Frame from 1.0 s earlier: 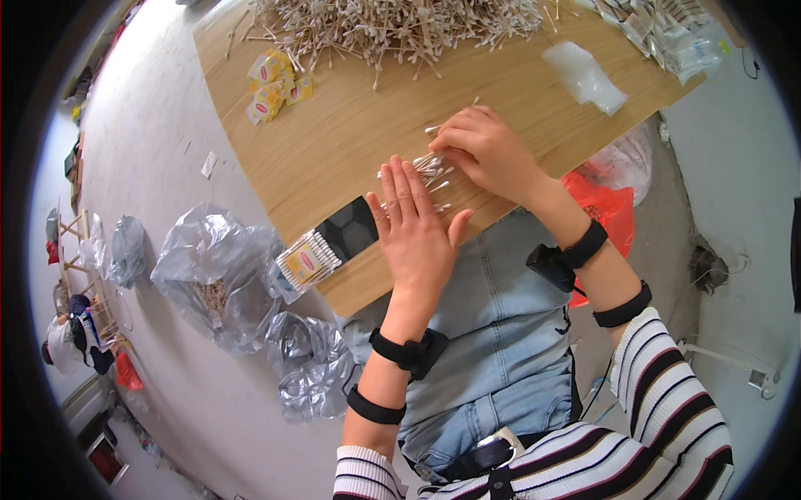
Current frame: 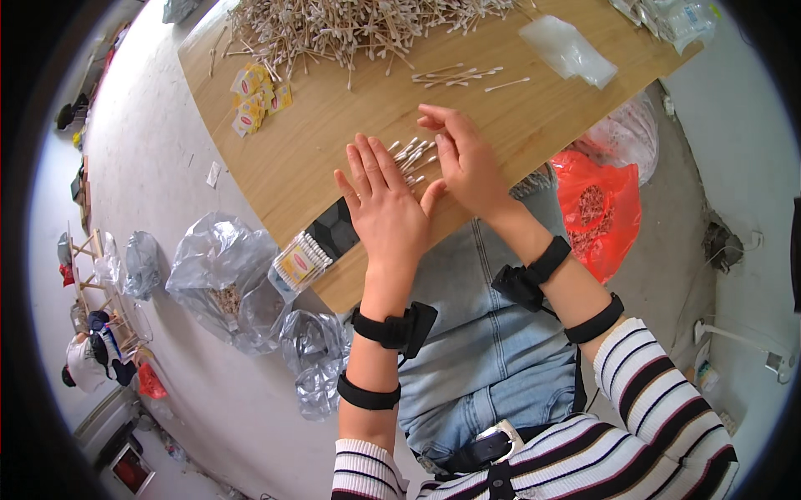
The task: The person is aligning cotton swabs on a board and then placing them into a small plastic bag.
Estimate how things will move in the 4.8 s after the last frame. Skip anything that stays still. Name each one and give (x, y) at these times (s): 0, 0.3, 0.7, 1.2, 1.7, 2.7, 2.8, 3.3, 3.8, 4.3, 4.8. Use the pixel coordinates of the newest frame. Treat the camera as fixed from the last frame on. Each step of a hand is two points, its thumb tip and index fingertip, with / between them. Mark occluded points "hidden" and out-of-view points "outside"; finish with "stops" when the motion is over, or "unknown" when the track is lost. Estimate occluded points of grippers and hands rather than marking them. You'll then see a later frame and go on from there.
bunch of wooden cotton swabs: (403, 162) (395, 150) (385, 134) (400, 176) (399, 178) (396, 183) stops
right hand: (440, 137)/(421, 111) (445, 131)/(430, 111) (444, 130)/(428, 111) (443, 131)/(430, 115) (442, 133)/(426, 116) (423, 216)/(434, 194) (415, 210)/(428, 185) (420, 204)/(429, 183) (432, 189)/(433, 177) (442, 180)/(441, 165) (441, 182)/(439, 168)

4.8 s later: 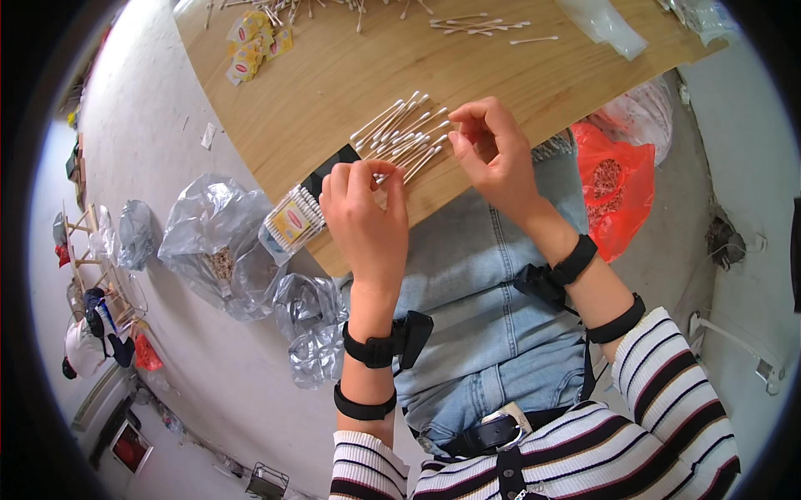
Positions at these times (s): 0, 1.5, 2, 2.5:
bunch of wooden cotton swabs: (400, 136) (391, 121) (390, 122) (390, 113)
right hand: (455, 135)/(454, 120) (438, 127)/(436, 119) (426, 121)/(429, 116) (432, 74)/(440, 59)

